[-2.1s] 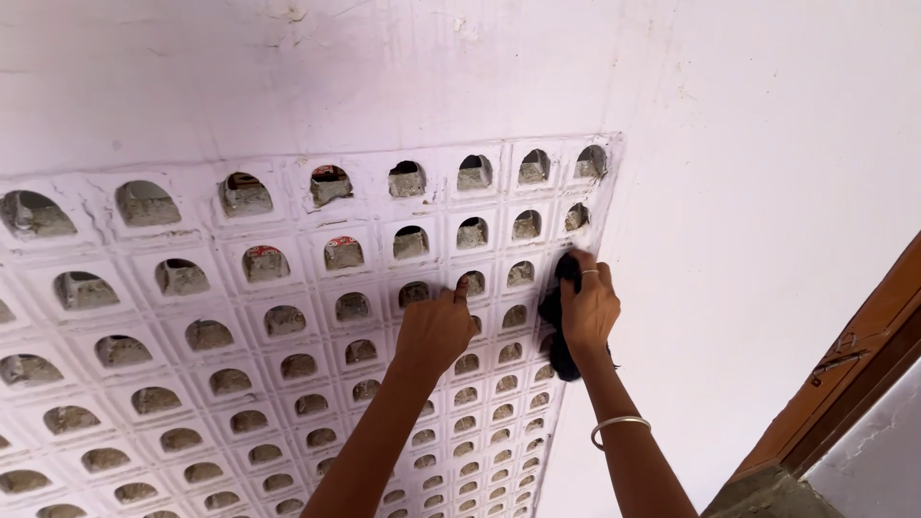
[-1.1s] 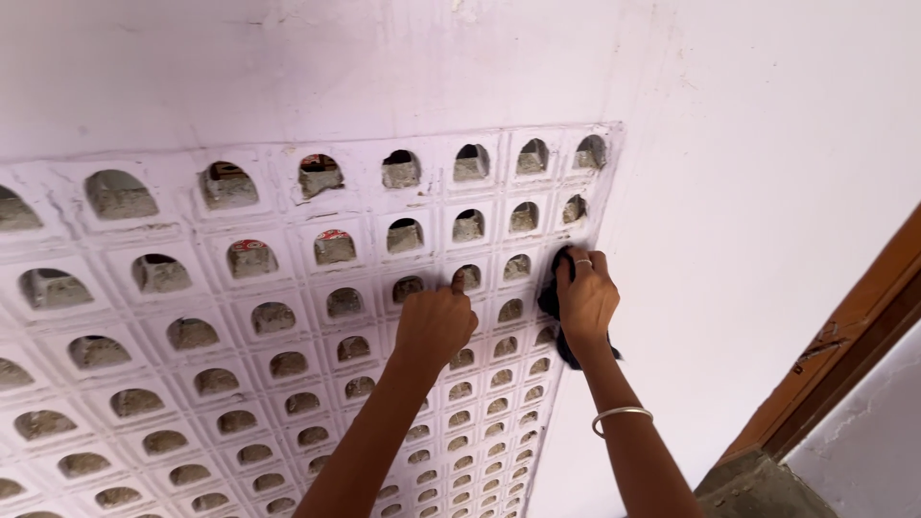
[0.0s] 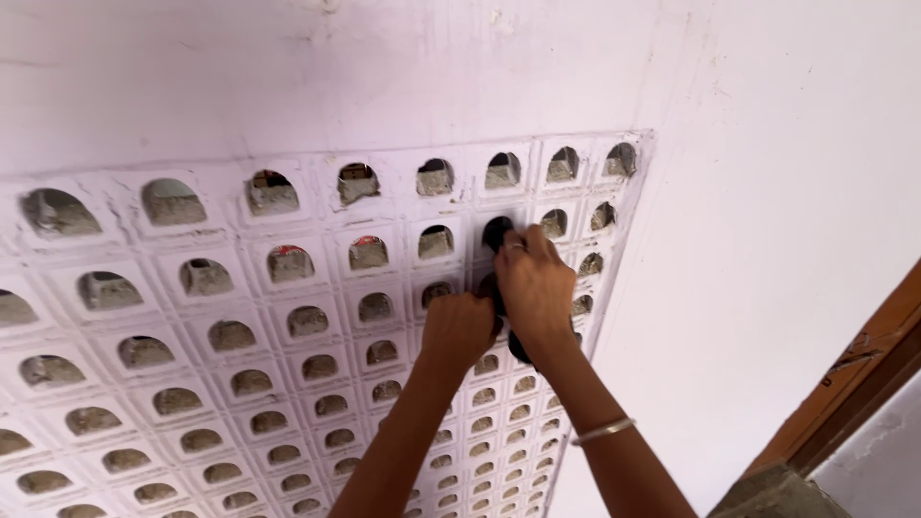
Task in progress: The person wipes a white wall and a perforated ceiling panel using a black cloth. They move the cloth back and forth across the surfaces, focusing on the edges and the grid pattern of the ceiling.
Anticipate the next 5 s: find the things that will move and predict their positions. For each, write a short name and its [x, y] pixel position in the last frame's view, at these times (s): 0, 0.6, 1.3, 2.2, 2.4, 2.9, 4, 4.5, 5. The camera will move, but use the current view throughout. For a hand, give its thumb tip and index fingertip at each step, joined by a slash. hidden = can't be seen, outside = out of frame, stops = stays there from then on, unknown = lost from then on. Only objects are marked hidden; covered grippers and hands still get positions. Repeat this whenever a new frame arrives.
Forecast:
black cloth: [499, 288] [497, 297] [419, 317] [468, 289] [462, 280] [481, 283] [388, 324] [341, 330] [348, 322]
left hand: [493, 319]/[479, 326] [486, 317]/[467, 322] [360, 288]/[356, 257] [401, 280]/[388, 300] [404, 284]/[391, 306] [421, 277]/[409, 299] [329, 322]/[313, 262] [297, 324]/[286, 273] [309, 324]/[299, 269]
right hand: [507, 249]/[508, 240] [483, 232]/[488, 218] [410, 259]/[418, 246] [467, 236]/[473, 219] [476, 218]/[482, 204] [483, 219]/[492, 211] [389, 253]/[398, 246] [331, 267]/[335, 252] [343, 266]/[353, 257]

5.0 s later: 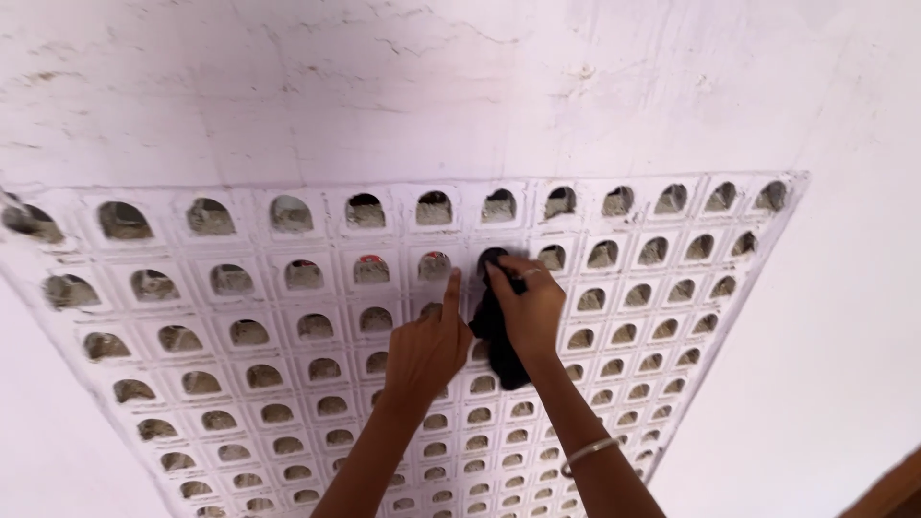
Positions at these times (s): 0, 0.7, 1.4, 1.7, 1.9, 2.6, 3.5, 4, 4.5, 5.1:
black cloth: [497, 319] [453, 301] [237, 224] [58, 182] outside outside outside hidden outside outside
left hand: [459, 321]/[451, 271] [424, 281]/[422, 274] [183, 239]/[223, 178] outside outside outside outside outside outside outside
right hand: [492, 269]/[499, 260] [504, 236]/[486, 250] [164, 213]/[241, 169] outside/[62, 126] outside outside outside unknown

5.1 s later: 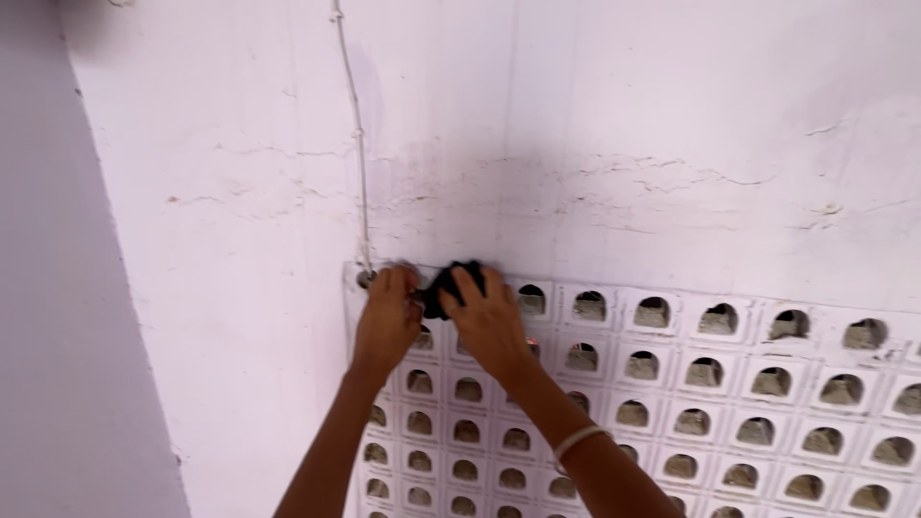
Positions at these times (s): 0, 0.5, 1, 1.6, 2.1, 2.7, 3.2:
black cloth: [452, 289] [566, 337] [622, 403] [720, 449] [654, 452] [746, 509] [713, 486]
left hand: [410, 305]/[413, 282] [493, 351]/[479, 318] [495, 375]/[484, 349] [616, 436]/[614, 393] [618, 437]/[622, 397] [618, 490]/[596, 445] [619, 480]/[597, 442]
right hand: [460, 313]/[444, 293] [564, 356]/[576, 322] [643, 424]/[629, 395] [730, 496]/[715, 441] [678, 447]/[691, 428] [749, 509]/[788, 504] outside/[721, 476]

